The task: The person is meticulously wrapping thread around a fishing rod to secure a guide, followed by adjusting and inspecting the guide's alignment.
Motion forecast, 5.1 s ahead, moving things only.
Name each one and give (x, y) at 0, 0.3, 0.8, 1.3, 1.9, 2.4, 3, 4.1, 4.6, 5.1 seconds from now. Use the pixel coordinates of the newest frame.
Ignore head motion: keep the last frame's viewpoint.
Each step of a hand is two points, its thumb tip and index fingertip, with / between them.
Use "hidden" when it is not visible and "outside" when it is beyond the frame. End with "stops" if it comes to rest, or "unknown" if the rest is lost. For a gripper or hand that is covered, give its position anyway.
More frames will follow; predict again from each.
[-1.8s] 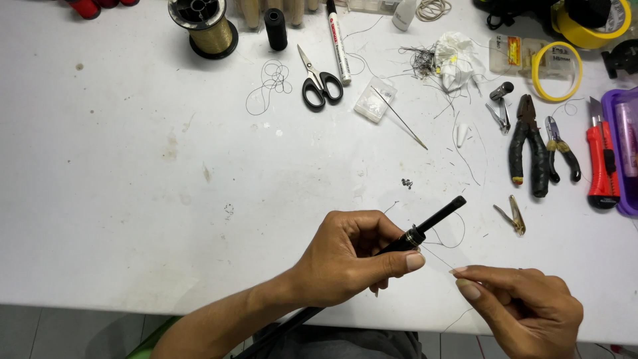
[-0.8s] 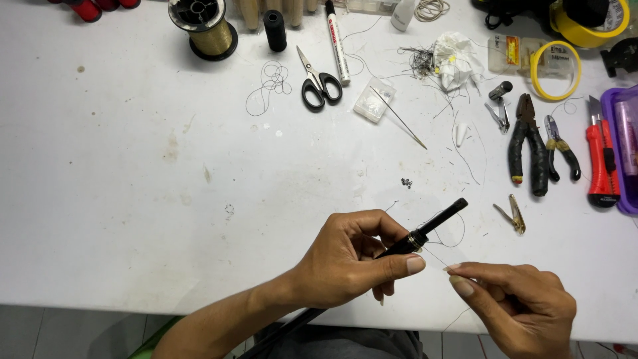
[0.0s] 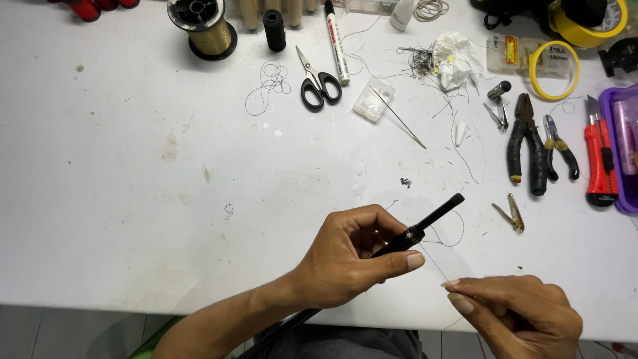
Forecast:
long thin metal needle tool: (398, 118) (398, 118) (398, 118) (398, 118) (398, 118) (395, 115) (403, 116) (493, 197) (468, 285) (468, 284)
thin wrapping thread: (440, 270) (442, 267) (440, 263) (437, 259) (404, 283) (407, 276) (411, 276) (409, 281) stops
left hand: (421, 259)/(407, 249) (422, 259)/(411, 253) (432, 266)/(426, 255) (428, 251)/(425, 254) (426, 248)/(422, 254) (421, 244)/(414, 251) (423, 245)/(416, 251) stops
right hand: (454, 294)/(455, 281) (455, 286)/(456, 273) (454, 277)/(451, 266) (450, 272)/(446, 261) (450, 161)/(439, 144) (403, 124)/(412, 128) (407, 124)/(411, 126) (497, 199)/(503, 198) (483, 291)/(488, 286) (478, 286)/(483, 280)

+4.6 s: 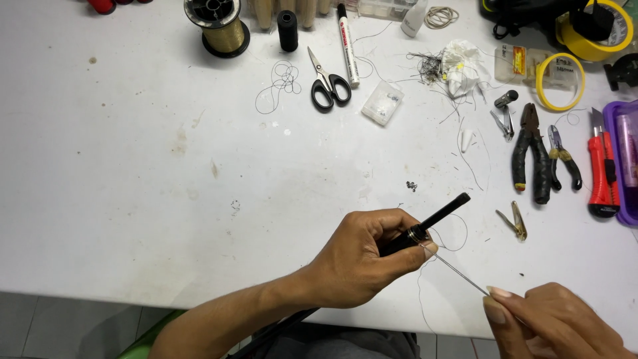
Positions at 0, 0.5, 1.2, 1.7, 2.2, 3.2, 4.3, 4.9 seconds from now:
long thin metal needle tool: (480, 287) (480, 286) (483, 287) (480, 285) (484, 285) (496, 283) (548, 297) (549, 295)
thin wrapping thread: (419, 284) (419, 282) (417, 282) (411, 282) (415, 283) (449, 264) stops
left hand: (432, 249)/(429, 254) (429, 249)/(430, 254) (432, 248)/(429, 254) (431, 249)/(431, 253) (432, 249)/(429, 255) (432, 249)/(426, 253) (422, 256)/(393, 250) (423, 256)/(397, 254)
right hand: (490, 295)/(495, 290) (485, 290)/(490, 284) (496, 297)/(501, 289) (486, 290)/(491, 284) (494, 289)/(498, 285) (474, 278)/(458, 281) (477, 277)/(476, 276) (473, 276)/(474, 274)

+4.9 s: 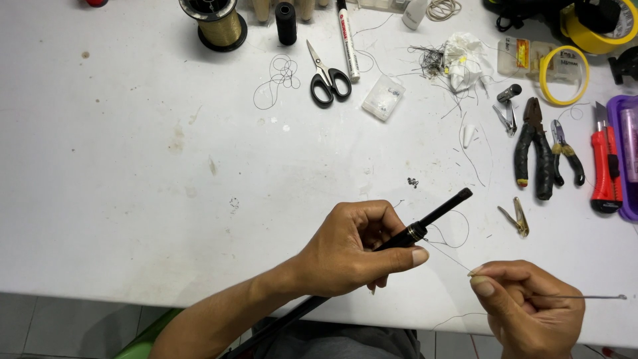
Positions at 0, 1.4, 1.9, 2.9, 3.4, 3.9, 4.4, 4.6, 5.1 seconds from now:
long thin metal needle tool: (556, 296) (541, 288) (547, 291) (556, 296) (552, 290) (551, 286) (585, 312) (557, 294) (529, 279)
left hand: (426, 256)/(399, 253) (424, 256)/(404, 255) (423, 255)/(418, 263) (423, 252)/(417, 256) (422, 254)/(434, 246) (430, 261)/(421, 258) (438, 264)/(434, 246) (444, 271)/(436, 253) (442, 246)/(438, 251)
right hand: (476, 274)/(477, 272) (463, 267)/(469, 262) (465, 268)/(470, 264) (466, 276)/(470, 275) (466, 270)/(469, 268) (467, 267)/(470, 264) (471, 283)/(479, 277) (469, 273)/(472, 271) (455, 267)/(461, 259)

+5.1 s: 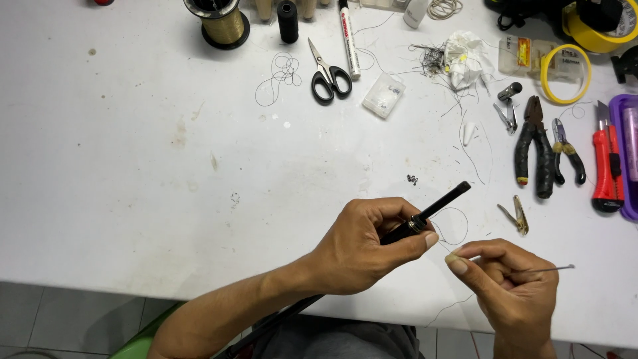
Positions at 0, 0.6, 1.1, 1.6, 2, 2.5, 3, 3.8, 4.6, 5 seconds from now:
black fishing rod: (400, 233) (395, 225) (393, 219) (393, 218) (392, 216) (393, 217) (393, 218) (392, 218) (395, 223) (394, 224)
long thin metal needle tool: (524, 272) (509, 189) (434, 118) (423, 114) (447, 131) (479, 257) (468, 250) (500, 250) (426, 121) (425, 121)
thin wrapping thread: (445, 248) (415, 268) (411, 253) (411, 253) (409, 253) (409, 260) (407, 260) (407, 260) (403, 268) (402, 269)
left hand: (436, 237)/(433, 242) (427, 227)/(424, 233) (424, 219)/(418, 228) (425, 216)/(420, 225) (422, 216)/(419, 225) (423, 217)/(420, 225) (422, 218)/(417, 224) (420, 216)/(415, 225) (425, 221)/(420, 230) (424, 220)/(421, 229)
right hand: (451, 261)/(458, 253) (536, 185)/(486, 189) (431, 116)/(436, 121) (416, 111)/(421, 113) (444, 127)/(448, 128) (481, 262)/(483, 254) (465, 247)/(476, 242) (505, 248)/(508, 248) (422, 118)/(426, 123) (421, 117)/(425, 123)

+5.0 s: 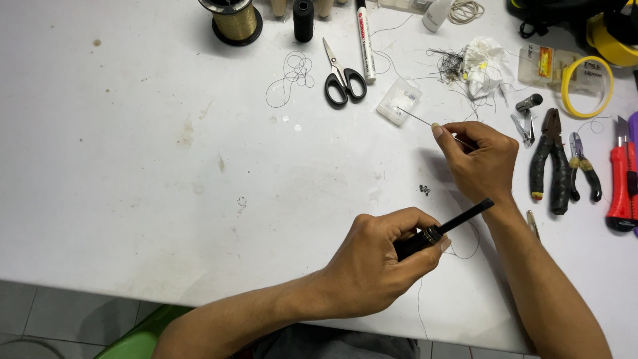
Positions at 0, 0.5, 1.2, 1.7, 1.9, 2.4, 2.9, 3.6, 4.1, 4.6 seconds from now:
long thin metal needle tool: (442, 132) (553, 276) (484, 290) (484, 290) (486, 291) (598, 299) (465, 143) (441, 130) (481, 157) (563, 224)
thin wrapping thread: (419, 294) (418, 291) (433, 289) (419, 292) (418, 292) (423, 291) (421, 294) (420, 292) (422, 293) (427, 295)
left hand: (445, 245)/(440, 253) (440, 242)/(437, 248) (438, 240)/(430, 243) (436, 239)/(430, 242) (437, 240)/(430, 243) (438, 240)/(428, 245) (440, 246)/(438, 247) (440, 242)/(433, 245) (440, 243)/(434, 247) (441, 245)/(431, 251)
right hand: (437, 128)/(441, 133) (563, 276)/(561, 290) (487, 298)/(494, 292) (489, 300)/(495, 294) (491, 300)/(496, 299) (611, 298)/outside (465, 138)/(470, 145) (439, 126)/(442, 136) (484, 155)/(487, 160) (569, 226)/(566, 232)

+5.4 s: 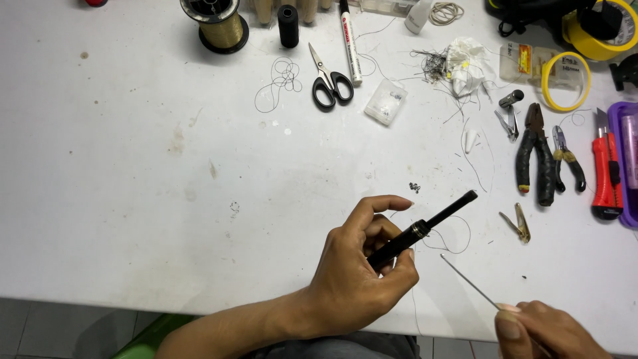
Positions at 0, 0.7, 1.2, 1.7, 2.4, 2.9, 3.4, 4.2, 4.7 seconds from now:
long thin metal needle tool: (495, 305) (474, 291) (477, 296) (533, 293) (442, 143) (425, 130) (502, 211) (476, 289) (478, 291)
left hand: (409, 258)/(408, 208) (411, 255)/(407, 209) (412, 255)/(406, 210) (418, 260)/(416, 218) (419, 271)/(413, 220) (408, 268)/(412, 256) (403, 265)/(405, 251) (405, 268)/(406, 249) (401, 263)/(411, 255)
right hand: (506, 317)/(497, 320) (477, 293)/(477, 290) (481, 300)/(478, 304) (545, 300)/(538, 295) (443, 139)/(444, 151) (426, 126)/(429, 138) (510, 212)/(510, 215) (486, 295)/(490, 295) (488, 295)/(496, 295)

